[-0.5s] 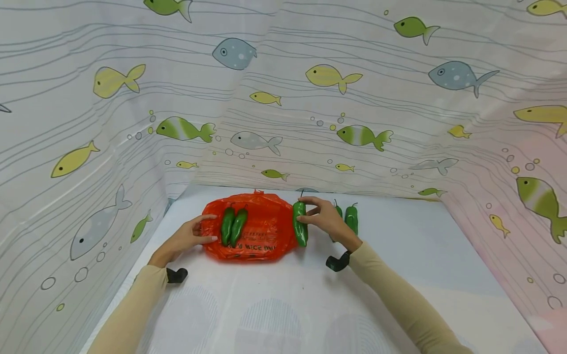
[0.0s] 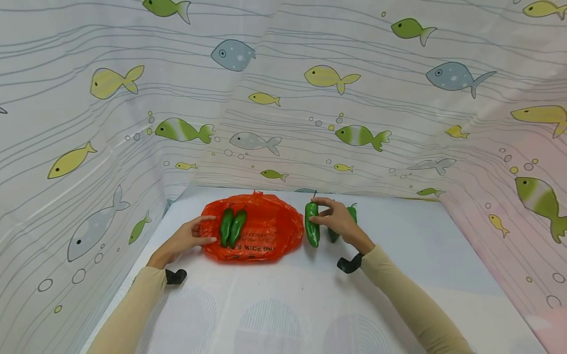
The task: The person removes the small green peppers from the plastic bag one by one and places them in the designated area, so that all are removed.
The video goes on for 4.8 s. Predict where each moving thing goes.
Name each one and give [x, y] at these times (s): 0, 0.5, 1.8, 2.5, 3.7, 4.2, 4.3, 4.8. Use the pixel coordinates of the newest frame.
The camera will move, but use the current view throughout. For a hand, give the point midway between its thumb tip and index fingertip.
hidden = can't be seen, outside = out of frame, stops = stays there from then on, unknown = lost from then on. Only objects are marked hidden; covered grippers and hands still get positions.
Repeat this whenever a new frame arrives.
small green pepper: [312, 224] [325, 225] [356, 225] [366, 226] [364, 224] stops
right hand: [306, 211] [320, 212] [354, 213] [364, 214] [363, 212] [364, 213] [364, 212] [361, 204]

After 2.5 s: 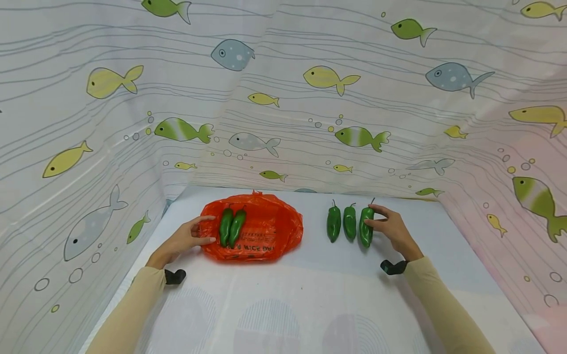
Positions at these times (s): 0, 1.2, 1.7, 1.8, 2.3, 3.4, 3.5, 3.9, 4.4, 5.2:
right hand: [363, 214] [362, 212] [363, 213] [363, 212] [361, 204] [322, 202] [318, 203] [299, 205] [275, 210] [245, 215]

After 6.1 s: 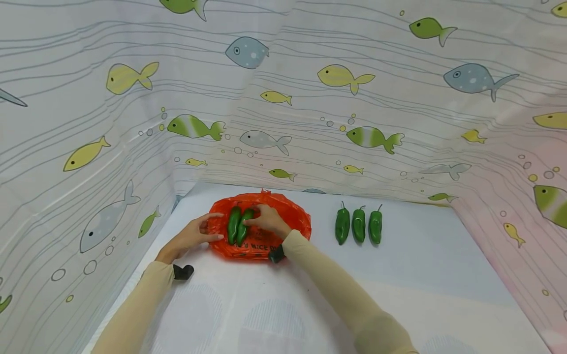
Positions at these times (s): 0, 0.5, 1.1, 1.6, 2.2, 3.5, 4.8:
small green pepper: [245, 227] [244, 230] [244, 232] [248, 230] [253, 230] [272, 229] [304, 224]
right hand: [241, 216] [238, 218] [237, 219] [241, 216] [244, 216] [262, 215] [297, 209]

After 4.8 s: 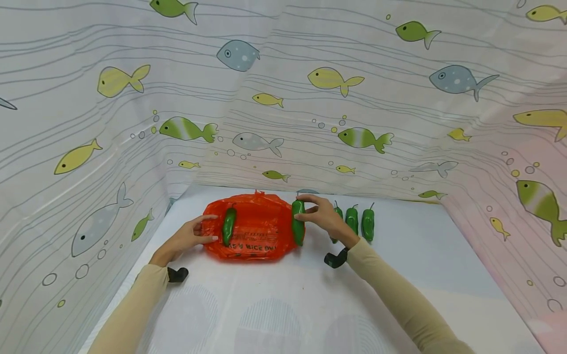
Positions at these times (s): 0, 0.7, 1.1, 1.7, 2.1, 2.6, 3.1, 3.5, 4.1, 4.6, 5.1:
small green pepper: [298, 223] [315, 223] [327, 226] [341, 227] [353, 227] [366, 228] [374, 229] [381, 227] stops
right hand: [290, 208] [309, 209] [322, 212] [337, 213] [350, 212] [362, 214] [371, 215] [377, 213] stops

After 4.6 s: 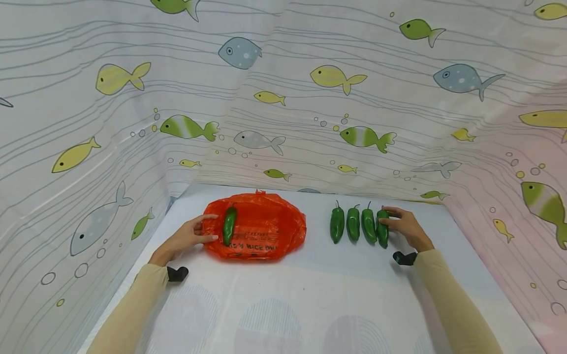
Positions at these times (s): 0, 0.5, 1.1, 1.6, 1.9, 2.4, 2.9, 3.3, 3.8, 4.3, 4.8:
right hand: [377, 215] [379, 213] [379, 213] [371, 204] [357, 203] [324, 204] [293, 209] [273, 212] [249, 217] [235, 218] [224, 219]

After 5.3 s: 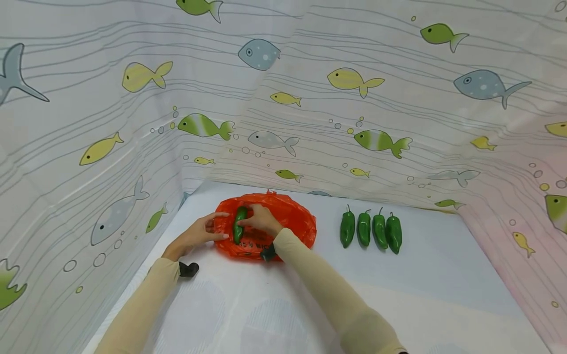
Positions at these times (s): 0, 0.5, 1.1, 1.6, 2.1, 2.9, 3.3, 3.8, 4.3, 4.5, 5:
small green pepper: [239, 226] [239, 230] [238, 231] [241, 230] [248, 229] [258, 231] [266, 231] [275, 233] [281, 235] [284, 236] [294, 233]
right hand: [234, 215] [231, 218] [230, 219] [234, 217] [239, 216] [249, 217] [256, 217] [265, 218] [271, 222] [273, 222] [285, 218]

